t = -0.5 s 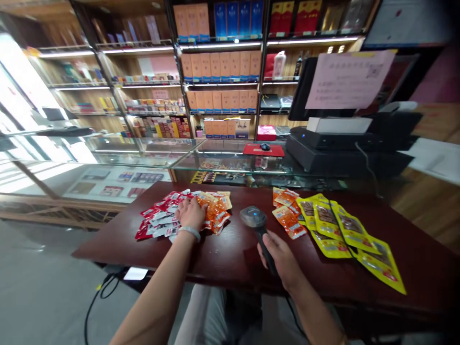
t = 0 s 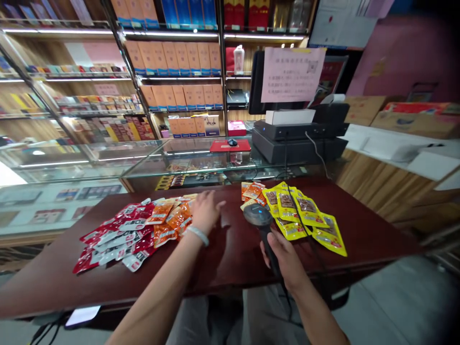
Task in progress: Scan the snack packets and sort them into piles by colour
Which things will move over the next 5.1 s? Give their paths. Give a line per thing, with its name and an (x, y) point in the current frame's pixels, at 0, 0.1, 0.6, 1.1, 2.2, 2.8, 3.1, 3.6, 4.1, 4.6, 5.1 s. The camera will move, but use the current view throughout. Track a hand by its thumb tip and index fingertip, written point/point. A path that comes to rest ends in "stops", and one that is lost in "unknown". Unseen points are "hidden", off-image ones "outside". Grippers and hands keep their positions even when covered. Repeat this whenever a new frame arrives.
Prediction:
handheld barcode scanner: (262, 226) (271, 226) (266, 233) (219, 238) (263, 227) (248, 230) (232, 236) (218, 242) (239, 235) (249, 234) (229, 241)
orange snack packet: hidden hidden hidden (247, 199) (259, 186) (226, 199) (206, 207) (140, 221) hidden hidden hidden
orange snack packet: hidden hidden hidden hidden hidden (228, 212) (210, 221) (210, 221) (210, 221) (222, 219) (205, 214)
left hand: (221, 202)/(213, 192) (242, 205)/(232, 198) (231, 203)/(233, 206) unknown
right hand: (268, 233)/(263, 241) (276, 233)/(272, 242) (273, 240)/(268, 247) (225, 243)/(225, 254) (271, 230)/(263, 236) (254, 237)/(250, 245) (236, 241)/(237, 253) (221, 248)/(219, 245) (244, 242)/(243, 252) (255, 241)/(253, 252) (237, 246)/(232, 248)

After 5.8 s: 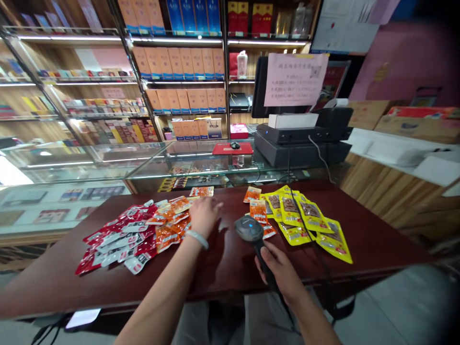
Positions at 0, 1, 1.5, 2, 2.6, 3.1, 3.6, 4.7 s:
handheld barcode scanner: (254, 240) (251, 206) (232, 198) (239, 189) (262, 182) (255, 184) (244, 190) (236, 201)
orange snack packet: (258, 209) hidden hidden (199, 192) (216, 203) (216, 203) hidden hidden
orange snack packet: (252, 195) (252, 195) (252, 195) (252, 195) (252, 194) (230, 193) hidden hidden
orange snack packet: (267, 230) (267, 230) (267, 230) (267, 230) (267, 230) (267, 230) (267, 230) (211, 197)
right hand: (261, 247)/(253, 246) (256, 210)/(253, 218) (240, 198)/(243, 211) (247, 190)/(247, 203) (270, 178)/(268, 190) (261, 182)/(261, 194) (251, 191)/(252, 201) (244, 201)/(246, 210)

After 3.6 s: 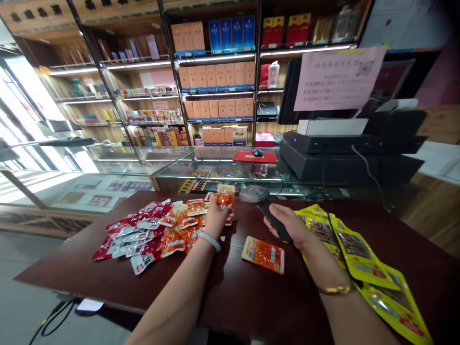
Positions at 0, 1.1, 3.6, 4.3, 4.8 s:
handheld barcode scanner: (261, 202) (250, 214) (332, 280) (420, 321) (376, 316)
orange snack packet: (263, 255) (227, 203) hidden hidden hidden
yellow snack packet: hidden hidden (311, 225) (301, 223) (288, 226)
right hand: (269, 206)/(269, 217) (259, 217)/(261, 227) (354, 308)/(333, 310) outside outside

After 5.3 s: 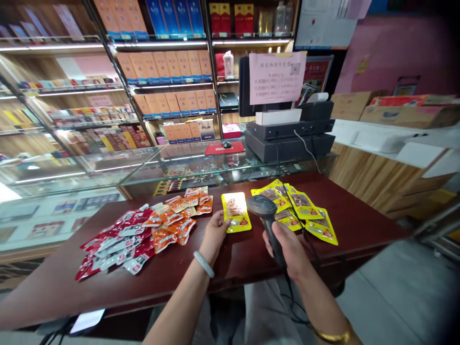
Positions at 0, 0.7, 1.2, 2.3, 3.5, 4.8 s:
handheld barcode scanner: (266, 217) (263, 226) (290, 221) (264, 223) (282, 229) (303, 237)
yellow snack packet: (236, 212) (218, 197) stops
yellow snack packet: (271, 196) (271, 196) (267, 193) (218, 210) (215, 212) (215, 212)
yellow snack packet: hidden hidden hidden (263, 198) (256, 200) (208, 202)
yellow snack packet: (287, 222) (287, 222) (287, 222) (287, 222) hidden (270, 219)
left hand: (235, 218)/(231, 212) (218, 200)/(213, 195) (271, 198)/(258, 198) (216, 202)/(205, 199) (248, 203)/(247, 203) (285, 243)/(286, 232)
right hand: (272, 221)/(272, 236) (271, 230)/(267, 239) (296, 228)/(291, 238) (271, 230)/(268, 241) (289, 237)/(284, 247) (311, 248)/(301, 247)

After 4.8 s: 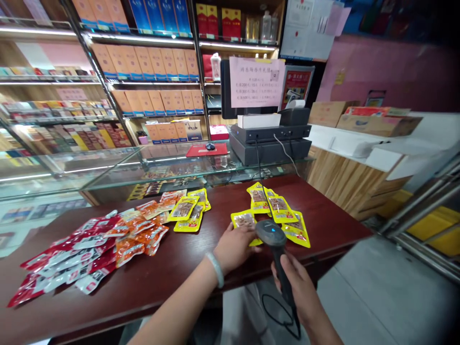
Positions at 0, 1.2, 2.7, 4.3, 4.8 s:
handheld barcode scanner: (275, 243) (250, 241) (262, 207) (258, 201) (286, 202)
yellow snack packet: (245, 225) (205, 218) (166, 214) stops
yellow snack packet: (259, 198) (259, 198) (244, 195) (188, 207) (188, 207)
left hand: (259, 250)/(260, 237) (200, 225)/(192, 220) (240, 203)/(243, 201) (255, 204)/(255, 208) (276, 208)/(272, 214)
right hand: (281, 255)/(274, 254) (257, 251)/(252, 259) (256, 213)/(261, 220) (256, 206)/(257, 209) (286, 203)/(284, 212)

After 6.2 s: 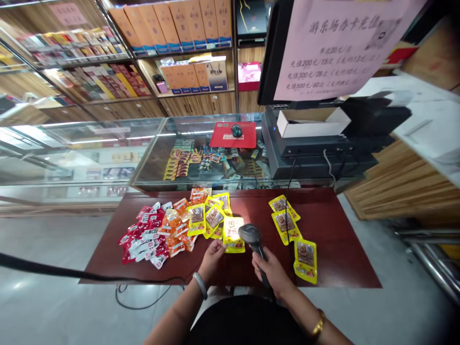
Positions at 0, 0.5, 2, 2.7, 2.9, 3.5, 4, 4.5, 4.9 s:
handheld barcode scanner: (252, 240) (269, 243) (256, 234) (238, 225) (242, 226) (284, 243) (290, 238) (257, 236) (264, 244)
yellow snack packet: (233, 233) (205, 197) stops
yellow snack packet: (285, 226) (285, 226) hidden (215, 217) (215, 217) (208, 211) stops
yellow snack packet: (282, 206) (282, 206) (282, 206) (282, 206) (282, 206) (282, 206) (274, 216) (238, 228) (213, 248)
left hand: (228, 245)/(224, 248) (211, 222)/(201, 219) unknown
right hand: (254, 252)/(256, 256) (269, 256)/(269, 257) (257, 247)/(260, 252) (241, 237)/(241, 239) (244, 239)/(245, 240) (287, 255)/(282, 254) (292, 251)/(287, 246) (259, 250)/(258, 250) (266, 258)/(265, 256)

